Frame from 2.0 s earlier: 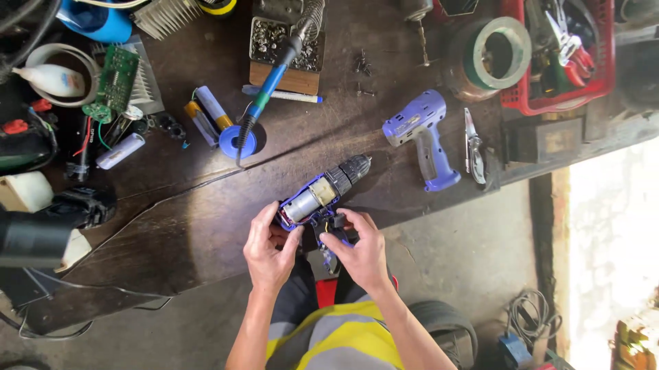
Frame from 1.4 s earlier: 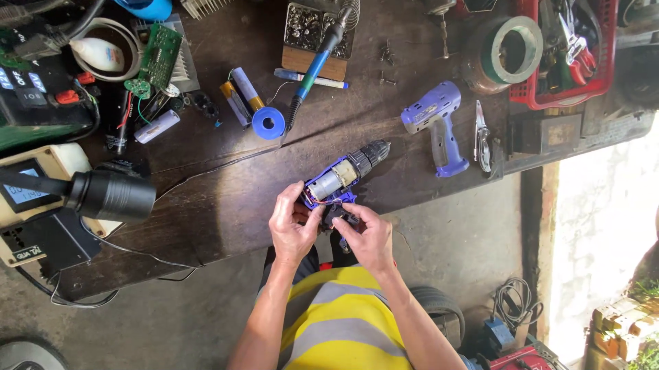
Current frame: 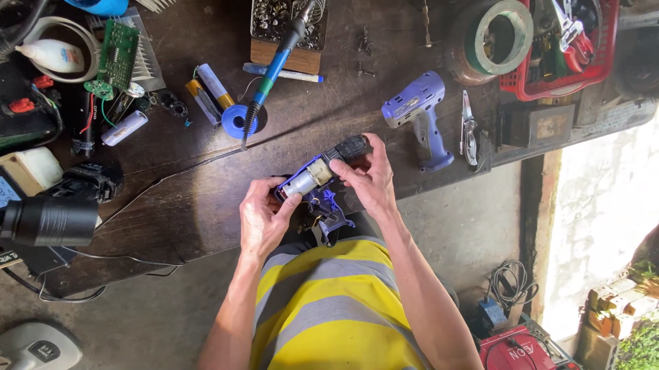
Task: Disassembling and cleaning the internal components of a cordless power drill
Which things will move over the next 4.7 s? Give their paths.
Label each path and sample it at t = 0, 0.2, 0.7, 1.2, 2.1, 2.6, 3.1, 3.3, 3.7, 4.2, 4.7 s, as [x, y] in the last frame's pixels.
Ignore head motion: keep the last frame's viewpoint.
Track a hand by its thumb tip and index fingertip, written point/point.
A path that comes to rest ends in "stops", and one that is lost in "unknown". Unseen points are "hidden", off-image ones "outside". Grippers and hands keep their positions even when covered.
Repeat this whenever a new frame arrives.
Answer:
opened purple cordless drill with exposed motor: [320, 179] [313, 180] [309, 176] [310, 182] stops
paintbrush with orange handle: hidden hidden hidden hidden hidden hidden hidden hidden outside outside [386, 150]
left hand: [295, 195]/[281, 181] [294, 200]/[279, 184] [301, 200]/[288, 181] [299, 200]/[286, 180] [304, 200]/[287, 177] [303, 201]/[284, 180] [263, 248]/[245, 232] [245, 274]/[235, 262] [240, 203]/[234, 198] [240, 195]/[232, 195] [233, 204]/[228, 197]
right hand: [331, 163]/[360, 136] [321, 166]/[347, 135] [321, 165]/[348, 131] [337, 222]/[344, 205] [333, 195]/[333, 187] [342, 198]/[340, 193] [356, 205]/[355, 206] [380, 201]/[380, 205] [437, 63]/[433, 47] outside [367, 139]/[397, 131]

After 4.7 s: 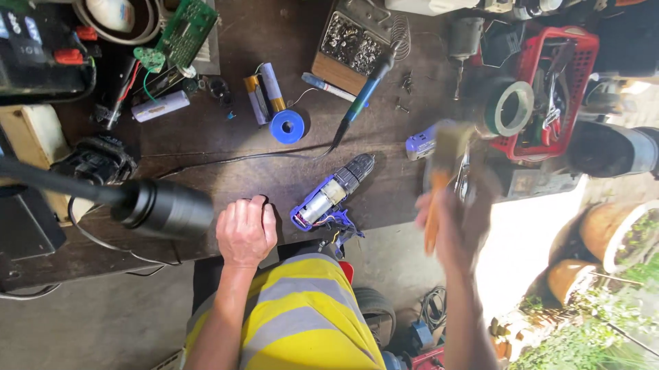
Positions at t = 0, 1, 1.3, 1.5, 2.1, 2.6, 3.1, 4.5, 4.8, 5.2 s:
paintbrush with orange handle: [440, 183] [351, 217] [363, 230] [354, 203] [328, 224] [337, 219] [406, 242] [332, 227] [429, 245] [451, 271]
left hand: [268, 206]/[263, 198] [312, 223]/[297, 205] [311, 224]/[297, 208] [311, 223]/[297, 208] [310, 224]/[297, 205] [310, 223]/[299, 202] [313, 224]/[298, 205] [315, 231]/[302, 207] [314, 234]/[302, 206] [320, 233]/[307, 205]
right hand: [443, 172]/[459, 170] [333, 214]/[337, 205] [338, 217]/[340, 223] [329, 198]/[334, 196] [310, 207]/[312, 211] [320, 203]/[325, 212] [368, 234]/[375, 225] [319, 232]/[312, 223] [400, 237]/[399, 231] [443, 250]/[426, 251]

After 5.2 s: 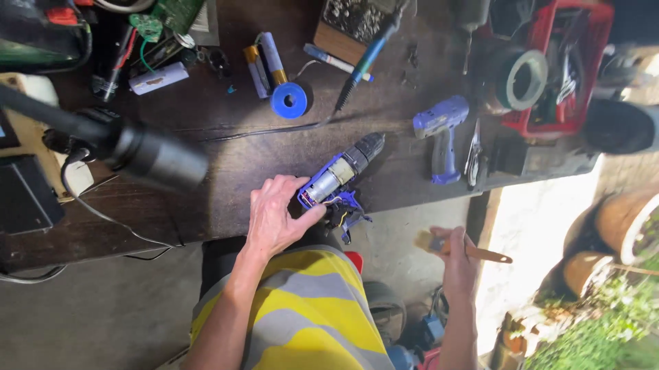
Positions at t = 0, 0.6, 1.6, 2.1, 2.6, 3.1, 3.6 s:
opened purple cordless drill with exposed motor: [339, 178] [338, 187] [351, 241] [337, 246] [320, 241] [316, 235] [320, 177]
paintbrush with orange handle: [460, 249] [388, 170] [438, 255] [405, 256] [391, 237] [386, 228] [375, 152]
left hand: [320, 213]/[306, 184] [325, 212]/[310, 193] [318, 236]/[314, 206] [308, 238]/[303, 202] [286, 216]/[292, 205] [282, 217]/[287, 200] [282, 197]/[274, 178]
right hand: [451, 226]/[433, 229] [374, 157]/[369, 169] [394, 275]/[402, 245] [374, 279]/[380, 255] [367, 242]/[362, 238] [366, 227]/[361, 223] [350, 154]/[359, 131]

